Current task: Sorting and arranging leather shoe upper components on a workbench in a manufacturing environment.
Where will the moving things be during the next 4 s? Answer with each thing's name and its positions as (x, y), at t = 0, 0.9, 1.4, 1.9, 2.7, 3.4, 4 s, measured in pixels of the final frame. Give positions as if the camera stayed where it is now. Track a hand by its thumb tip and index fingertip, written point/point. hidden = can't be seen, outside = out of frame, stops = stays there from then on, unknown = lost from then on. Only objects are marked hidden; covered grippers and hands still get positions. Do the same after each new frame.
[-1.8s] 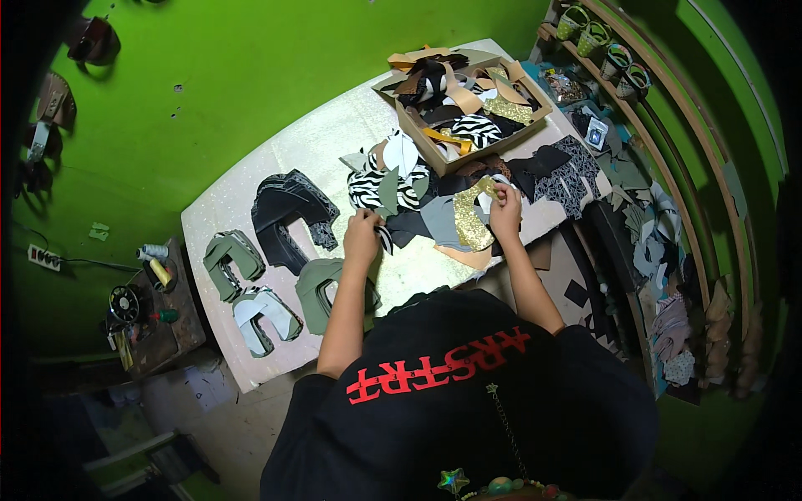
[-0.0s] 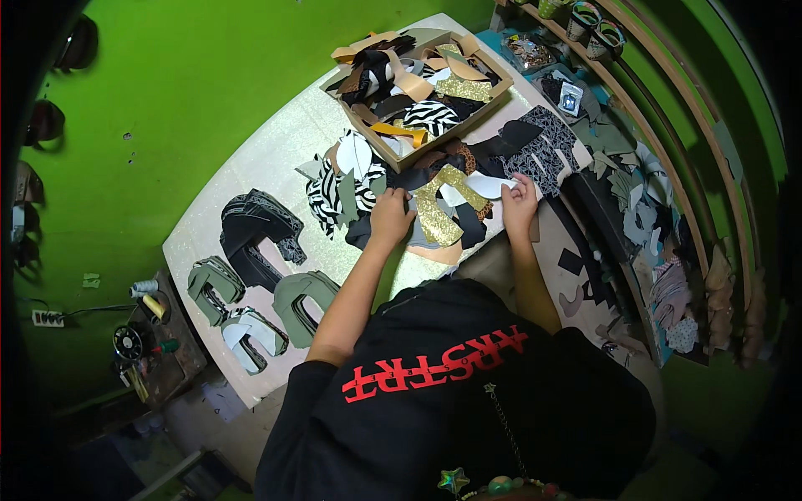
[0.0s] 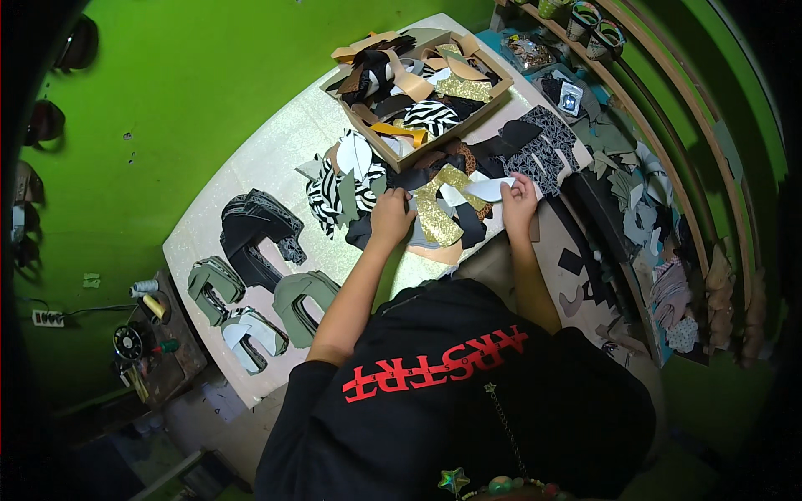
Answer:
gold glitter U-shaped upper: (437, 207) (451, 194) (467, 187) (450, 191) (444, 210) stops
white leaf-shaped leather piece: (490, 189) (446, 204) (459, 195) (458, 203) (298, 302) (264, 332) (230, 339)
grey U-shaped upper with white backing: (420, 227) (414, 211) (406, 207) (327, 216) (247, 311) (226, 346) (208, 337)
left hand: (415, 215)/(406, 201) (413, 231)/(398, 206) (387, 205)/(380, 198) (345, 221)/(308, 197) (235, 337)/(236, 314) (219, 356)/(218, 344) (211, 352)/(204, 339)
right hand: (501, 187)/(512, 175) (438, 217)/(436, 187) (450, 204)/(452, 174) (445, 197)/(467, 174) (277, 306)/(279, 300) (248, 331)/(247, 312) (218, 345)/(218, 332)

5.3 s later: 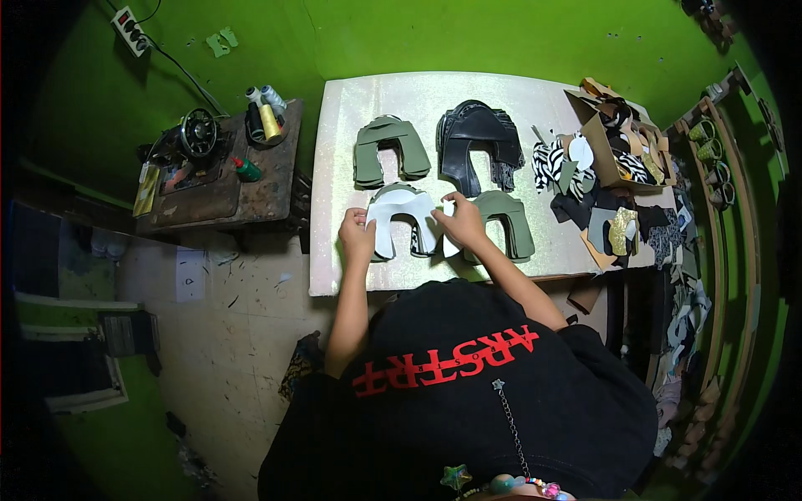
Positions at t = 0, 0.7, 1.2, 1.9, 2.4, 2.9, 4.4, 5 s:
white leaf-shaped leather piece: (449, 225) (404, 204) (394, 202) (399, 197) (404, 193) (404, 195) (430, 199) (430, 199)
grey U-shaped upper with white backing: (401, 207) (416, 213) stops
left hand: (375, 222)/(364, 214) (393, 214)/(390, 210) (378, 214)/(371, 215) (398, 218)/(383, 182) (401, 215)/(388, 183) (399, 218)/(382, 182) (589, 236)/(588, 216) (594, 214)/(590, 210)
right hand: (434, 216)/(447, 206) (415, 221)/(417, 204) (408, 210)/(415, 202) (410, 205)/(421, 189) (408, 204)/(422, 189) (418, 197)/(430, 191) (603, 236)/(619, 227) (600, 241)/(614, 229)

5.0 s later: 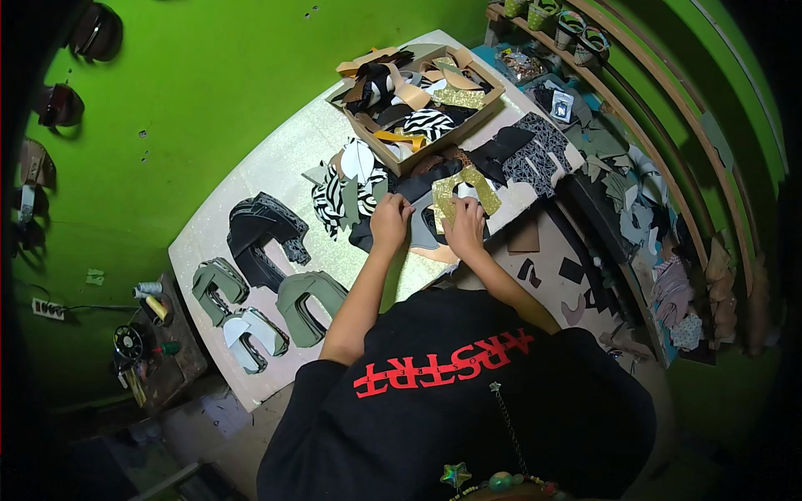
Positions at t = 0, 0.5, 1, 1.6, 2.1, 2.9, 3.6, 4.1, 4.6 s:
gold glitter U-shaped upper: (461, 183) (454, 180) (439, 187) stops
grey U-shaped upper with white backing: (422, 218) (418, 212) (385, 213) (388, 235) (393, 239) (390, 230) (405, 212) (441, 196) (394, 236)
grey U-shaped upper with white backing: hidden hidden (385, 214) (389, 236) (394, 241) (392, 233) (367, 226) (379, 196) (382, 238)
left hand: (412, 209)/(404, 208) (405, 209)/(398, 207) (368, 207)/(364, 211) (380, 216)/(382, 225) (378, 223)/(383, 223) (383, 229)/(394, 219) (346, 219)/(363, 212) (345, 211)/(361, 204) (364, 241)/(369, 232)
right hand: (447, 223)/(454, 200) (437, 216)/(452, 197) (444, 194)/(468, 175) (387, 239)/(392, 225) (393, 239)/(394, 234) (388, 234)/(392, 232) (421, 201)/(423, 200) (459, 165)/(455, 163) (387, 218)/(384, 205)

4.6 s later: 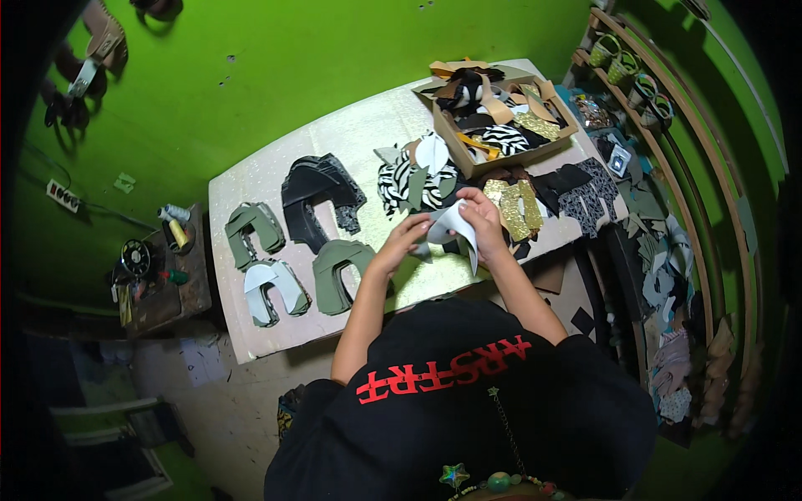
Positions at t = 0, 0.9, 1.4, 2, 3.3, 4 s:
grey U-shaped upper with white backing: (460, 227) (275, 280) (274, 276) (269, 289) stops
white leaf-shaped leather piece: (426, 152) (426, 152) (426, 152) (426, 152) (426, 150) (386, 199)
left hand: (425, 225)/(429, 220) (266, 291)/(263, 285) (263, 294)/(259, 289) (285, 265)/(276, 254) (405, 227)/(401, 214) (390, 214)/(382, 207)
right hand: (459, 208)/(457, 196) (291, 265)/(297, 258) (289, 269)/(298, 264) (325, 244)/(327, 236) (431, 162)/(437, 154) (389, 206)/(391, 205)

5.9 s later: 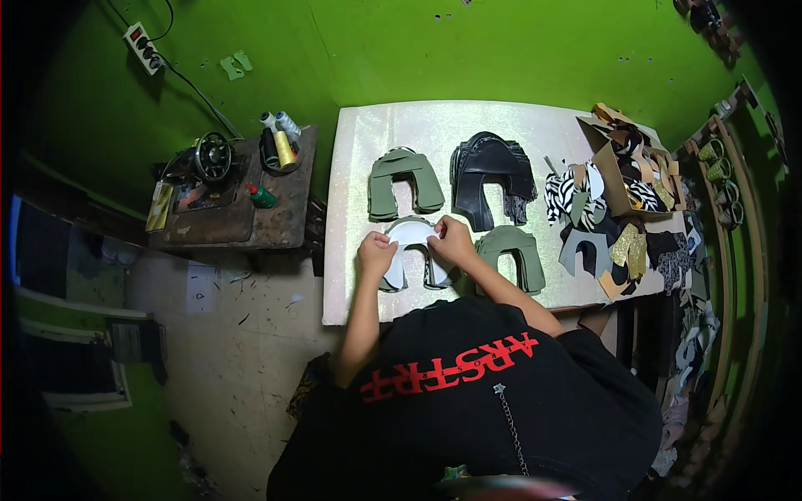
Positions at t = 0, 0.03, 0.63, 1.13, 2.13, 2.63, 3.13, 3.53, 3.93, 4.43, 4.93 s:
grey U-shaped upper with white backing: (584, 245) (584, 245) (584, 245) (584, 245) (579, 244) (589, 230) (511, 228) (422, 238) (414, 238) (412, 234) (426, 244)
left hand: (394, 245)/(386, 244) (394, 245)/(385, 244) (393, 244)/(393, 241) (479, 214)/(481, 209) (565, 253)/(564, 247) (564, 239)/(558, 213) (480, 228)/(479, 222) (391, 251)/(390, 243) (386, 253)/(382, 247) (410, 254)/(388, 221) (417, 255)/(389, 216)
right hand: (432, 238)/(440, 232) (432, 237)/(440, 230) (433, 237)/(443, 222) (546, 226)/(551, 218) (574, 248)/(582, 239) (589, 225)/(585, 222) (528, 215)/(528, 211) (444, 239)/(448, 230) (435, 235)/(442, 228) (423, 248)/(437, 215) (428, 247)/(443, 212)

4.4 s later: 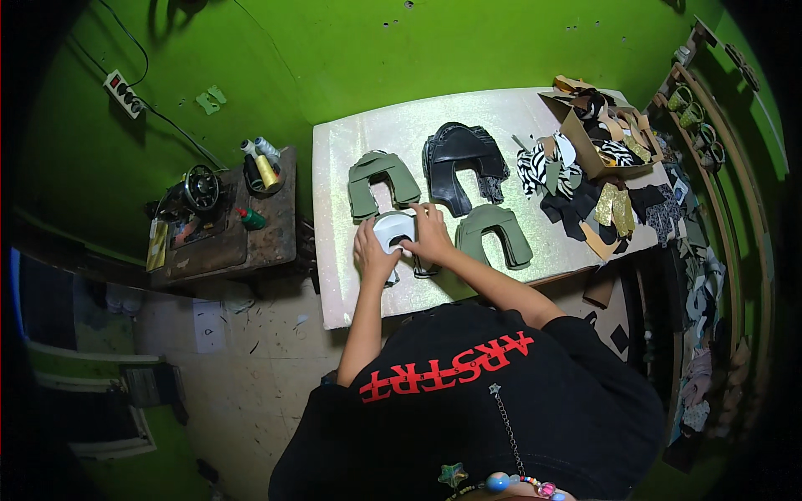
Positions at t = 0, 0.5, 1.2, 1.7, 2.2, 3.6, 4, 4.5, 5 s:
white leaf-shaped leather piece: (565, 149) (565, 149) (565, 149) (561, 149) (558, 149) (403, 218) (392, 226) stops
left hand: (397, 249)/(372, 221) (404, 249)/(371, 216) (542, 217)/(524, 174) (563, 211)/(542, 178) (556, 202)/(532, 175) (395, 227)/(387, 223) (380, 240)/(373, 236) (378, 239)/(372, 235) (401, 242)/(399, 233)
right hand: (408, 240)/(416, 207) (412, 238)/(421, 203) (556, 182)/(565, 168) (551, 176)/(556, 164) (546, 173)/(546, 162) (425, 216)/(427, 212) (415, 226)/(416, 220) (414, 226)/(416, 217) (414, 225)/(418, 211)

